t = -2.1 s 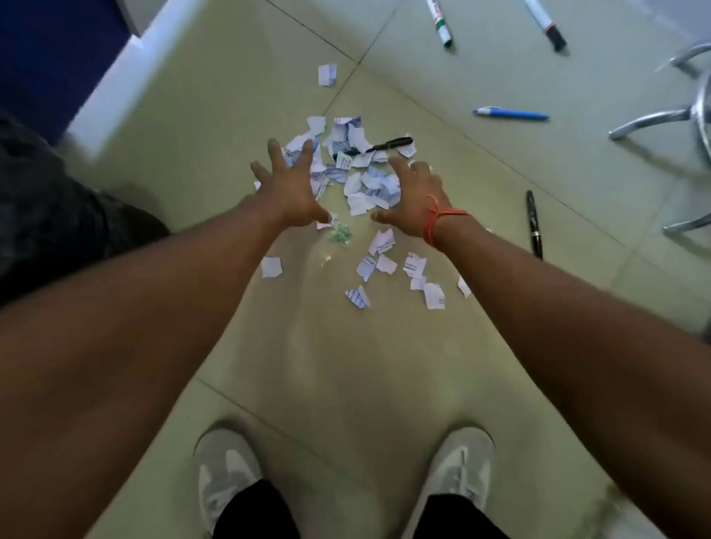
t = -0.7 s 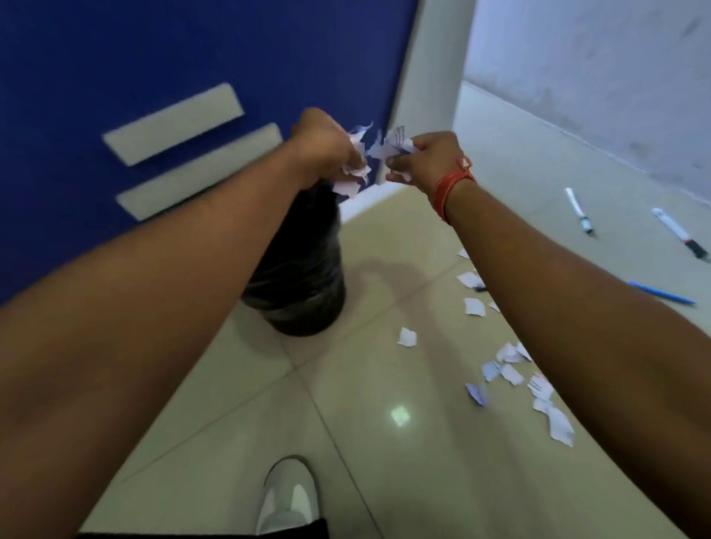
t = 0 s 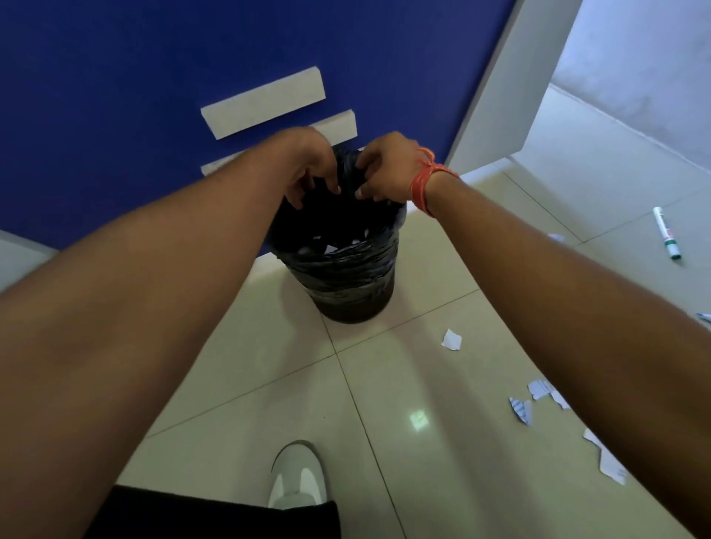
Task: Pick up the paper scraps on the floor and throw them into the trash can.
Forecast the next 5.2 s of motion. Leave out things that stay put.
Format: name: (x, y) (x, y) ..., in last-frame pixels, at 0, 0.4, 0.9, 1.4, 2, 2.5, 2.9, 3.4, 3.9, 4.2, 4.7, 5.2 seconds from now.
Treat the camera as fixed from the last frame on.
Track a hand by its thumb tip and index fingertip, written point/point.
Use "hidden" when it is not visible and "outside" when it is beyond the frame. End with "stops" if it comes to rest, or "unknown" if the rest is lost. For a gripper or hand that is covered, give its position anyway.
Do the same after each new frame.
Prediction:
bunch of paper scraps: (550, 400) (550, 400) (550, 400) (550, 400) (550, 400) (553, 390) (562, 394) (554, 393) (558, 389) (558, 380) (491, 213) (340, 210)
thin black pen: (570, 304) (570, 304) (570, 304) (580, 292) (620, 295) (657, 299) stops
left hand: (336, 197)/(318, 177) (514, 208)/(515, 196) (524, 283)/(536, 262) (533, 269)/(542, 243) (557, 282)/(568, 278) (506, 335)/(510, 312) (540, 346)/(536, 327) (524, 411)/(523, 341) (546, 388)/(540, 380) (534, 378)/(527, 379) (492, 219)/(470, 213) (318, 219)/(297, 211)
right hand: (357, 194)/(358, 174) (502, 221)/(510, 207) (594, 308)/(588, 293) (610, 308)/(602, 296) (633, 284)/(631, 268) (559, 354)/(548, 348) (596, 365)/(591, 349) (587, 424)/(653, 423) (577, 404)/(577, 388) (570, 391)/(573, 383) (502, 231)/(500, 222) (355, 195)/(360, 178)

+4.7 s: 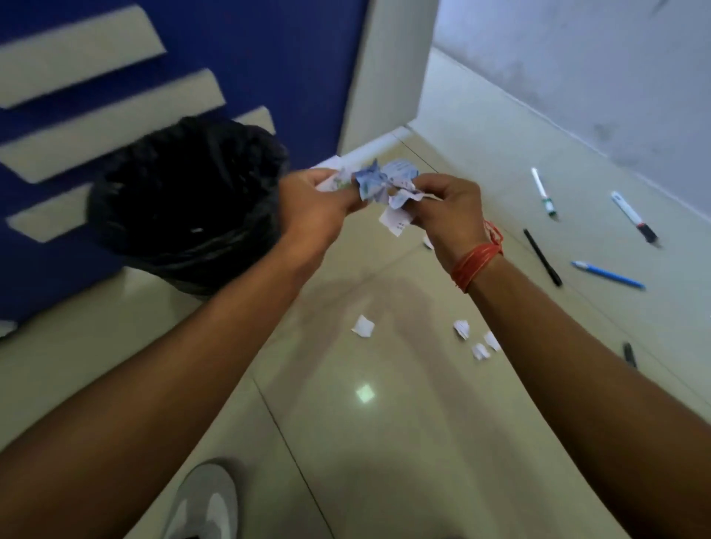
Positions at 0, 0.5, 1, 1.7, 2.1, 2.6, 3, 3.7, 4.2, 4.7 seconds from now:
bunch of paper scraps: (383, 187) (213, 195) hidden hidden hidden hidden hidden hidden hidden hidden
small bunch of paper scraps: hidden hidden (464, 331) (464, 331) (462, 324) (465, 339) (465, 339) (466, 352) (475, 364) (475, 364)
left hand: (381, 192)/(361, 188) (186, 208)/(158, 201) (347, 148)/(355, 136) (425, 269)/(422, 242) (451, 291)/(450, 289) (434, 334)/(416, 319) (428, 309)/(418, 292) (447, 341)/(459, 317) (440, 340)/(451, 310) (434, 343)/(444, 313)
right hand: (395, 205)/(393, 195) (226, 175)/(232, 154) (387, 186)/(390, 171) (463, 270)/(469, 252) (474, 306)/(465, 302) (530, 383)/(519, 362) (604, 450)/(594, 426) (497, 361)/(491, 341) outside (538, 392)/(531, 366)

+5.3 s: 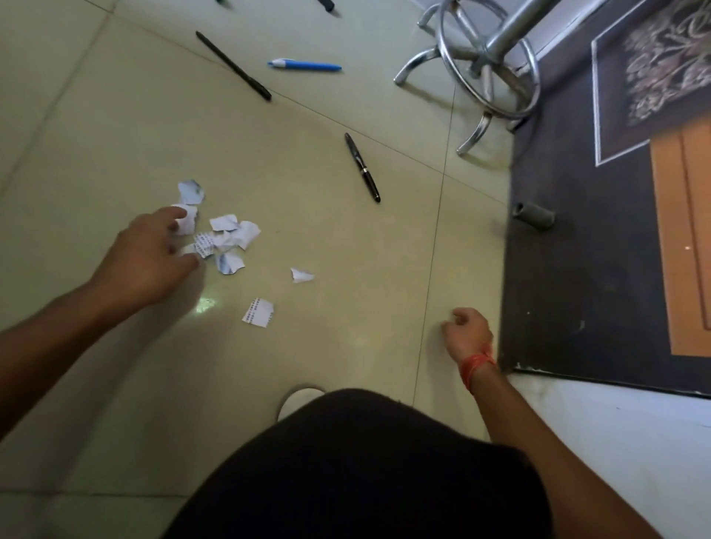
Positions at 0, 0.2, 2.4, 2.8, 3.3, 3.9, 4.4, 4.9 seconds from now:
small bunch of paper scraps: (217, 236) (217, 236) (217, 236) (222, 236) (215, 233) (216, 244) (205, 243) (175, 217)
left hand: (199, 260)/(185, 217) (194, 272)/(181, 224) (235, 279)/(237, 235) (220, 269)/(225, 230) (203, 263)/(205, 226) (196, 243)/(203, 249) (196, 264)/(192, 245) (143, 254)/(152, 256)
right hand: (447, 327)/(453, 313) (358, 298)/(362, 274) (357, 393)/(363, 392) (248, 268)/(259, 272) (233, 254)/(223, 216) (220, 247)/(214, 241) (205, 263)/(205, 239) (203, 199)/(202, 196)

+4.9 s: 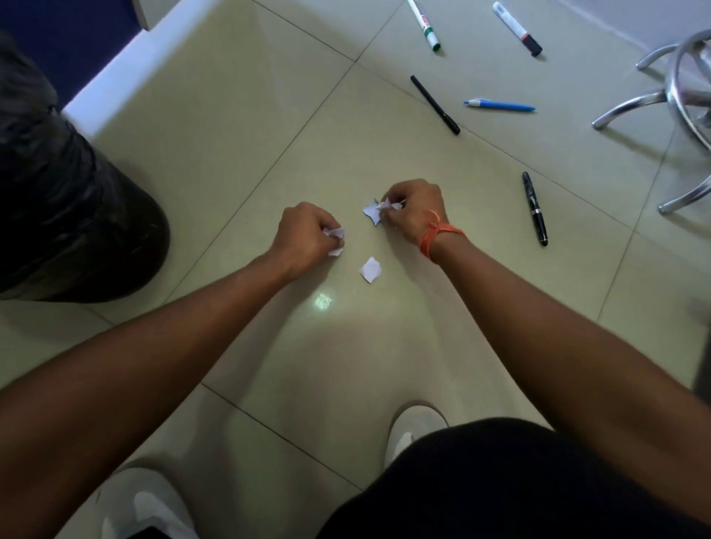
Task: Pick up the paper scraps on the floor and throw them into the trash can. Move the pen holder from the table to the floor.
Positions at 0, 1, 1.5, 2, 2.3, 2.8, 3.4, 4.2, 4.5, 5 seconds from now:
small bunch of paper scraps: (361, 222) (369, 224) (219, 95) outside outside hidden hidden hidden hidden hidden
white paper scrap: hidden hidden (322, 250) (322, 250) (322, 250) (262, 201) (106, 76) hidden hidden hidden
white paper scrap: hidden (384, 236) (384, 236) (384, 236) (384, 236) (391, 235) (177, 84) hidden hidden hidden
left hand: (333, 246)/(340, 249) (350, 257)/(349, 257) (162, 74)/(157, 76) outside outside (357, 245)/(358, 227) (140, 95)/(152, 74) unknown
right hand: (385, 212)/(384, 209) (381, 205)/(384, 204) (253, 103)/(255, 102) outside outside (387, 224)/(394, 210) (191, 84)/(200, 97) unknown

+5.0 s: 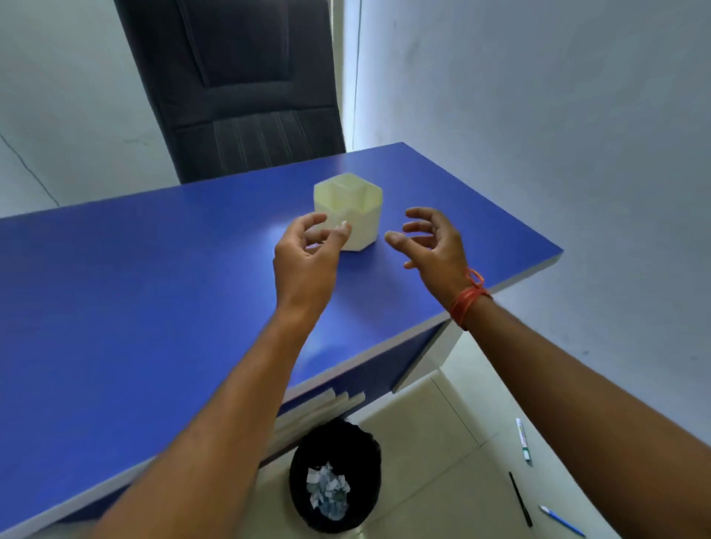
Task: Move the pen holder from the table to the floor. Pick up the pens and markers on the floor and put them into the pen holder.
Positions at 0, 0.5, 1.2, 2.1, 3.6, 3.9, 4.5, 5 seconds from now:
cream pen holder: (349, 210) (354, 214) (581, 286) (512, 478) (498, 477) stops
thin black pen: (520, 499) (520, 499) (520, 499) hidden (541, 492) (545, 503) (522, 494) (526, 488)
left hand: (348, 221)/(331, 216) (319, 219)/(303, 218) (552, 275)/(528, 259) (504, 452)/(498, 439) (508, 434)/(504, 425) (509, 432)/(504, 422) (519, 442)/(516, 432) (519, 445)/(541, 449)
right hand: (390, 233)/(406, 214) (350, 227)/(365, 219) (600, 317)/(613, 311) (515, 501)/(522, 500) (550, 506)/(550, 505) (554, 514)/(554, 515) (518, 494)/(524, 498) (589, 489)/(595, 483)

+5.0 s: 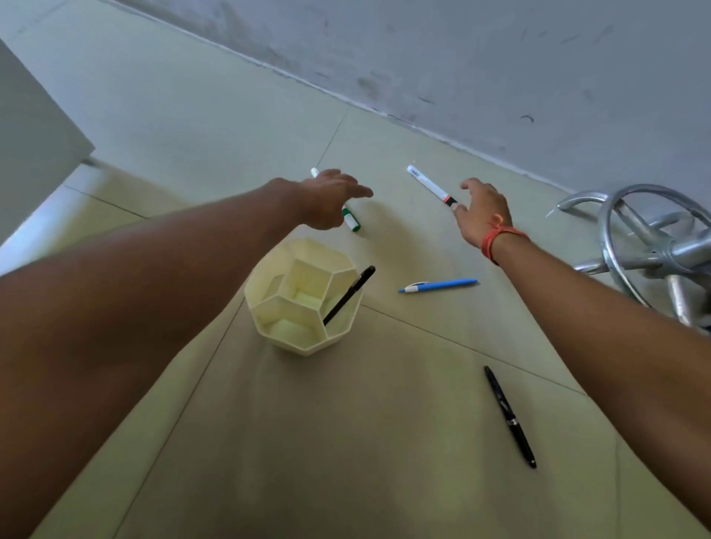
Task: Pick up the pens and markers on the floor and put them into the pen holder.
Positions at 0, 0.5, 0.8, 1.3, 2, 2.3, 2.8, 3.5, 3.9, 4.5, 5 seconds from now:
cream pen holder: (303, 296) (303, 296) (303, 296) (303, 296) (303, 296) (303, 296) (303, 296) (303, 296) (303, 296) (303, 296) (317, 278)
thin black pen: (349, 295) (349, 295) (349, 295) (349, 295) (349, 295) (349, 295) (349, 295) (349, 295) (349, 295) (349, 295) (359, 241)
green-capped white marker: (338, 202) (315, 169) (193, 206) (255, 271) (268, 273) (268, 273) (268, 273) (268, 273) (268, 273) (268, 273) (277, 231)
black-capped white marker: (434, 189) (419, 173) (346, 188) (332, 243) (338, 249) (338, 249) (338, 249) (338, 249) (338, 249) (338, 249) (353, 211)
blue pen: (439, 286) (439, 286) (439, 286) (439, 286) (407, 274) (312, 333) (321, 337) (321, 337) (321, 337) (321, 337) (340, 299)
thick black pen with silver band: (510, 417) (510, 417) (510, 417) (510, 417) (510, 417) (510, 417) (510, 417) (483, 347) (277, 230) (317, 296) (333, 256)
left hand: (327, 210)/(368, 192) (300, 190)/(306, 181) (198, 204)/(188, 195) (263, 284)/(253, 253) (262, 248)/(260, 214) (266, 252)/(280, 227) (442, 387)/(462, 379) (474, 360)/(473, 344) (268, 228)/(250, 169) (239, 252)/(226, 228) (189, 188)/(213, 189)
right hand: (458, 204)/(462, 190) (432, 200)/(430, 191) (383, 163)/(379, 160) (317, 225)/(332, 226) (415, 291)/(404, 273) (319, 331)/(303, 316) (504, 322)/(492, 314) (459, 238)/(448, 219) (400, 192)/(396, 163) (351, 355)/(348, 302) (337, 327)/(356, 292)

